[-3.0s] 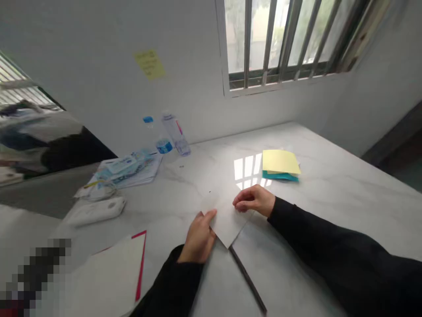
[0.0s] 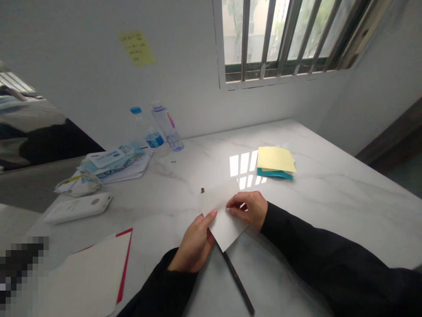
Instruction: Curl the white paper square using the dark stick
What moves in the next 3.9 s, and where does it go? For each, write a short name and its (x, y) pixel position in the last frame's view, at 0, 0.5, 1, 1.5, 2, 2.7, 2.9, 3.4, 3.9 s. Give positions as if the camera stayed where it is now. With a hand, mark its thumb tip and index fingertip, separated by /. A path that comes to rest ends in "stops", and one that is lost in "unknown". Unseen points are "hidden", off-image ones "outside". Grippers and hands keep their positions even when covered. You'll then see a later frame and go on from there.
right hand: (231, 211)/(227, 210) (238, 190)/(239, 187) (234, 205)/(230, 208) (233, 205)/(230, 208) (232, 205)/(230, 209) (232, 208)/(229, 212) (231, 209)/(230, 214) (233, 212)/(228, 217) (232, 213)/(227, 218)

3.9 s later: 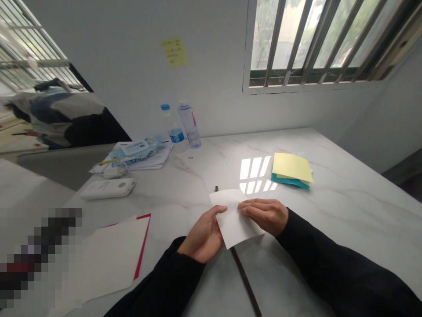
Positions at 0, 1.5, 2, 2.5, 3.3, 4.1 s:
white paper square: (235, 217) (238, 218) (234, 208) (244, 202) (278, 216) (278, 228)
dark stick: (236, 257) (236, 257) (236, 257) (236, 257) (214, 234) (237, 253)
small metal pushpin: hidden (241, 208) (238, 205) (244, 200) hidden hidden
left hand: (229, 207)/(239, 199) (232, 210)/(237, 201) (232, 205)/(236, 198) (213, 189)/(221, 190) (233, 213)/(233, 201) (249, 217)/(261, 235)
right hand: (246, 212)/(241, 216) (248, 208)/(241, 206) (244, 208)/(241, 192) (247, 201)/(245, 192) (279, 200)/(274, 202) (277, 207)/(266, 208)

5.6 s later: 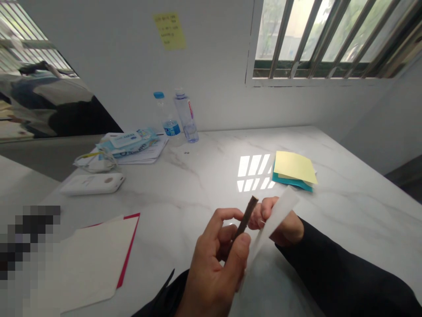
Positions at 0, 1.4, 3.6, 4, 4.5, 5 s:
white paper square: (267, 232) (246, 218) (254, 219) (251, 215) (261, 185) (200, 146)
dark stick: (228, 255) (205, 239) hidden hidden (220, 247) (203, 218)
small metal pushpin: hidden (250, 213) (260, 216) (257, 212) (261, 185) (194, 143)
left hand: (247, 230)/(243, 222) (227, 214)/(228, 207) (248, 242)/(249, 222) (251, 239)/(250, 221) (243, 223)/(248, 228) (203, 189)/(211, 185)
right hand: (265, 227)/(265, 221) (251, 217)/(250, 204) (261, 221)/(257, 204) (258, 216)/(253, 196) (264, 186)/(260, 176) (245, 204)/(239, 201)

